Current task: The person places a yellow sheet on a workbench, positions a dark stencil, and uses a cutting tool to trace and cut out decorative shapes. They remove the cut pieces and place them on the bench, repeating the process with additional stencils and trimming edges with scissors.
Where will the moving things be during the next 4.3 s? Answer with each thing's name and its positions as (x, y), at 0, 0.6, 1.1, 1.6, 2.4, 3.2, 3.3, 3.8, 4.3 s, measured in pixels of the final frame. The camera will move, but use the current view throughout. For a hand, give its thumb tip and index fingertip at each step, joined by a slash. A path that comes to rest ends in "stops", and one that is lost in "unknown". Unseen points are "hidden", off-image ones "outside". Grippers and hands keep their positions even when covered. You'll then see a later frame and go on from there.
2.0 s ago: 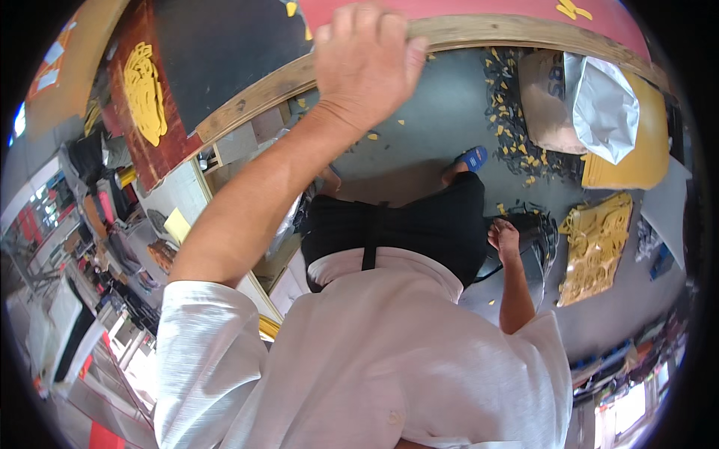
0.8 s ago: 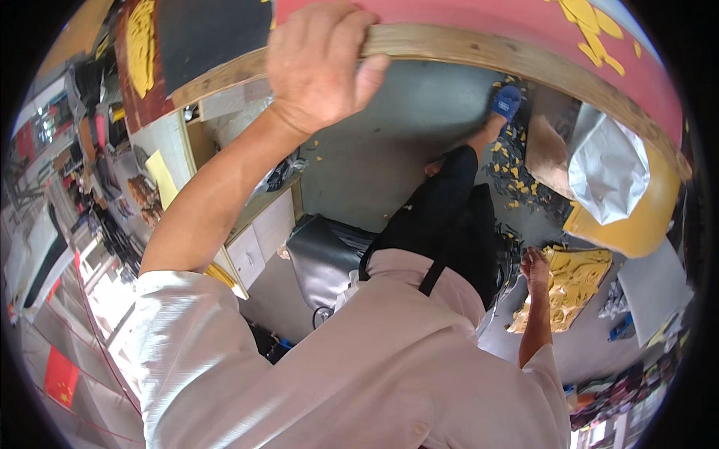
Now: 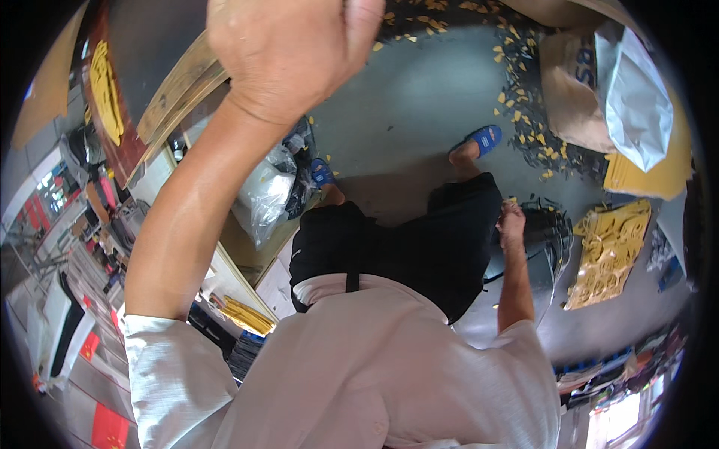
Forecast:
right hand: (506, 202)/(501, 199) (572, 214)/(570, 215) (520, 198)/(521, 202) (478, 260)/(476, 258) (528, 164)/(529, 168) (474, 225)/(474, 219) (495, 216)/(492, 213) (521, 184)/(517, 184) (467, 212)/(464, 211)

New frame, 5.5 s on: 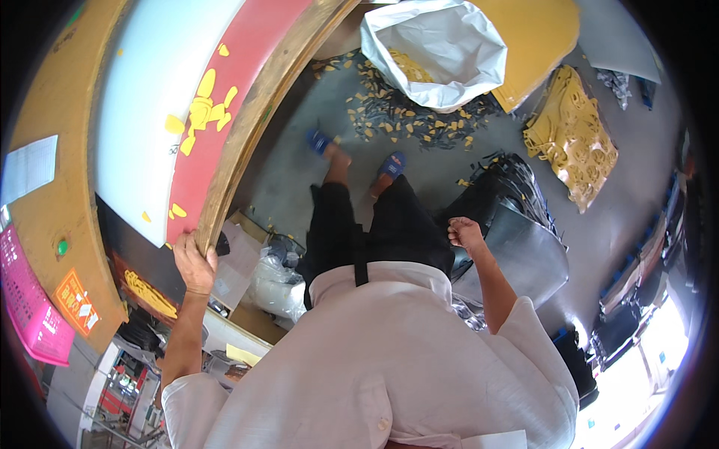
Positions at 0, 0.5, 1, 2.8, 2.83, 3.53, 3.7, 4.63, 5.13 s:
left hand: (209, 247)/(191, 231) (209, 248)/(191, 231) (209, 244)/(192, 225) (209, 238)/(185, 222) (209, 238)/(184, 222) (210, 230)/(189, 220) (215, 227)/(195, 225) (227, 230)/(202, 225) (230, 219)/(203, 217)
right hand: (452, 220)/(449, 221) (448, 244)/(445, 244) (434, 186)/(429, 186) (453, 239)/(450, 234) (450, 240)/(447, 236) (485, 260)/(480, 257) (493, 252)/(488, 249) (500, 246)/(495, 245) (491, 225)/(485, 224)

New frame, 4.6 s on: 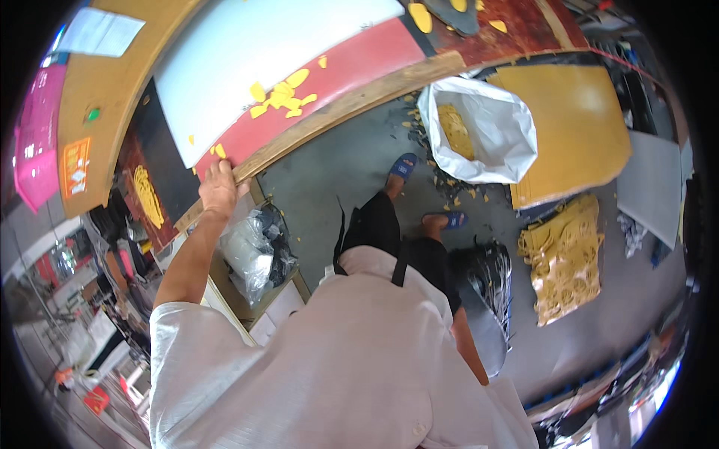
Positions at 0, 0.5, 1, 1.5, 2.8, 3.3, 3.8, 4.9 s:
left hand: (244, 182)/(227, 167) (251, 175)/(232, 162) (255, 177)/(237, 168) (292, 98)/(257, 88) (315, 99)/(310, 72) (163, 92)/(153, 92) (159, 106)/(150, 105) (203, 177)/(202, 170)
right hand: (449, 310)/(444, 307) (450, 290)/(446, 286) (434, 273)/(429, 268) (466, 224)/(463, 227) (455, 208)/(453, 202) (448, 179)/(448, 179) (446, 176)/(444, 181) (449, 173)/(451, 177)

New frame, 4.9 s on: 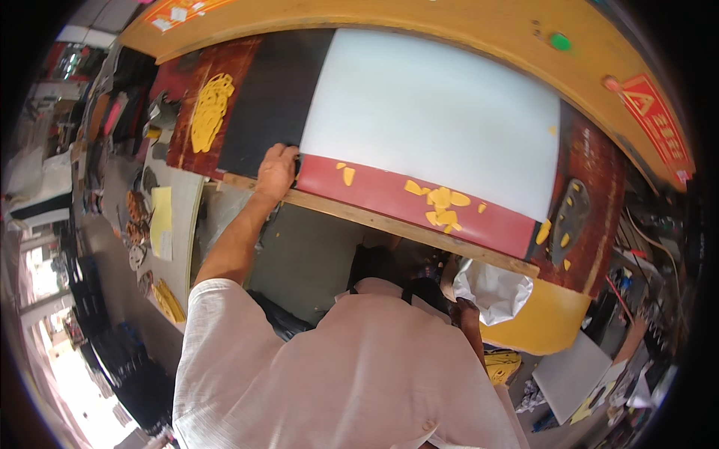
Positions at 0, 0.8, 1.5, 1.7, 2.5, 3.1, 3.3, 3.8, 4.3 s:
yellow sheet: (545, 318) (545, 318) (545, 318) (545, 318) (528, 309) (567, 335) (589, 348) (557, 439) (496, 430)
left hand: (291, 159)/(296, 152) (323, 155)/(323, 152) (430, 264)/(426, 262) (381, 242)/(375, 244) (344, 332)/(332, 331) (363, 361)/(351, 360) (366, 349)/(356, 348) (529, 286)/(523, 305) (502, 327)/(499, 330)
right hand: (457, 301)/(456, 305) (449, 331)/(446, 332) (436, 345)/(434, 345) (439, 349)/(436, 351) (467, 325)/(464, 324) (549, 349)/(546, 340) (578, 380)/(578, 371) outside/(482, 446) outside

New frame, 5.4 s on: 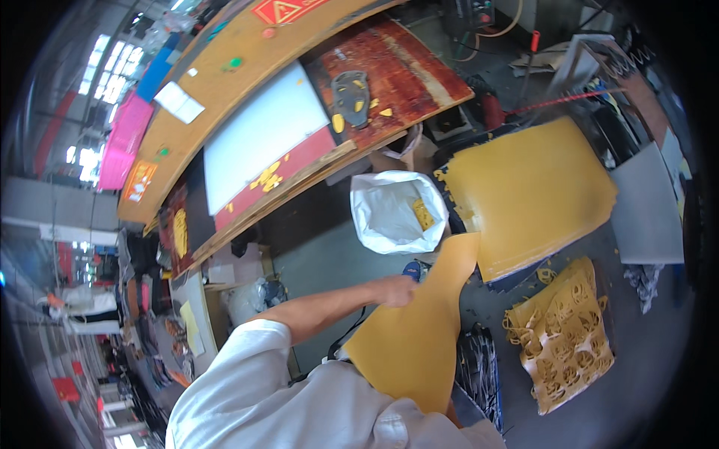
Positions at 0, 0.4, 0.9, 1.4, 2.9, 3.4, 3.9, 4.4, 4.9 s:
yellow sheet: (418, 331) (476, 362) (388, 267) (281, 261) (269, 142) (264, 142) (260, 145) (259, 145) (240, 142)
dark sole-shaped cutting die: (352, 98) (352, 98) (352, 98) (352, 98) (352, 98) (352, 98) (352, 98) (352, 98) (380, 95)
left hand: (412, 296)/(417, 296) (481, 307)/(475, 306) (225, 317)/(231, 299) (230, 306)/(233, 296) (224, 185)/(223, 192) (223, 190)/(214, 196) (223, 195)/(213, 199) (226, 199)/(214, 203) (225, 197)/(220, 204)
right hand: (455, 380)/(443, 381) (545, 383)/(541, 377) (554, 287)/(562, 265) (343, 212)/(346, 203) (332, 85)/(340, 86) (329, 103)/(351, 101) (332, 109)/(354, 104) (334, 112)/(354, 109) (370, 105)/(394, 79)

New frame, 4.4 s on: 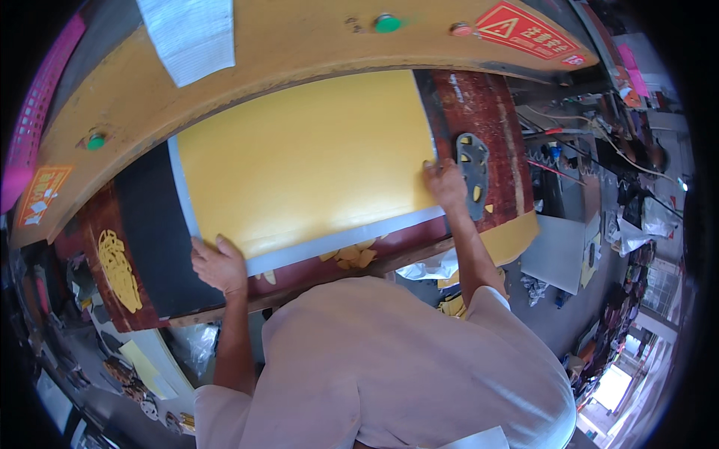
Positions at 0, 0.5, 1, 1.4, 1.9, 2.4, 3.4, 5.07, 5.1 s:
yellow sheet: (309, 166) (303, 172) (281, 173) stops
dark sole-shaped cutting die: (473, 172) (471, 164) (397, 182) (238, 201) (243, 197) (217, 136) hidden (241, 208) (241, 210)
sliding tray with white and red cutting boards: (331, 242) (331, 242) (331, 242) (331, 242) (332, 240) (299, 154) (267, 146) (339, 245) (343, 247)
left hand: (219, 237)/(192, 238) (220, 234)/(205, 242) (223, 236)/(218, 237) (221, 260)/(216, 258) (222, 288)/(219, 287) (186, 210)/(184, 218) (172, 177)/(171, 179) (215, 293)/(213, 296) (218, 292)/(216, 294)
right hand: (428, 162)/(441, 163) (457, 167)/(484, 148) (377, 189)/(391, 133) (211, 208)/(235, 151) (215, 202)/(243, 152) (298, 147)/(317, 131) (356, 74)/(391, 56) (225, 234)/(231, 203) (229, 232)/(238, 201)

